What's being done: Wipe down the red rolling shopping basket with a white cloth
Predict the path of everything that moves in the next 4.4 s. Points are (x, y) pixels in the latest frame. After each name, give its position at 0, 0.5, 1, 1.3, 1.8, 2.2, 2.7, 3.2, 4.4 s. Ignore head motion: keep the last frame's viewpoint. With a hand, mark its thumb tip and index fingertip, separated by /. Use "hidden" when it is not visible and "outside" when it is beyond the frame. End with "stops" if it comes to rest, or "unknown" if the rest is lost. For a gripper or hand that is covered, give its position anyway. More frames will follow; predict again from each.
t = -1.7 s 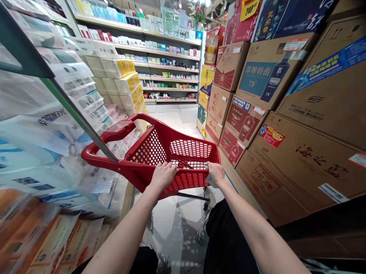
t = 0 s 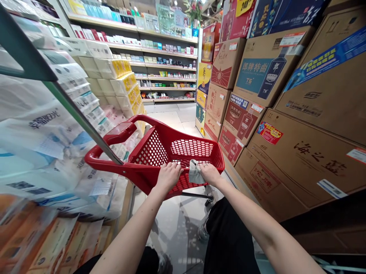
red rolling shopping basket: (170, 158) (171, 159) (171, 159) (171, 159) (172, 160) (171, 160) (168, 163) (168, 166) (165, 165)
white cloth: (196, 173) (206, 173) (206, 172) (192, 173) (200, 172) (198, 173) (188, 179) (175, 182) (189, 179)
left hand: (183, 169)/(179, 171) (184, 170)/(181, 171) (171, 168)/(167, 169) (172, 168)/(168, 170) (173, 170)/(169, 171) (169, 169)/(165, 171) (161, 173)/(156, 174) (156, 177)/(151, 178) (149, 174)/(143, 177)
right hand: (201, 170)/(201, 168) (213, 170)/(215, 169) (215, 168)/(210, 161) (200, 169)/(192, 163) (207, 169)/(205, 166) (205, 168)/(204, 167) (195, 173)/(195, 171) (182, 176)/(184, 172) (196, 175)/(197, 172)

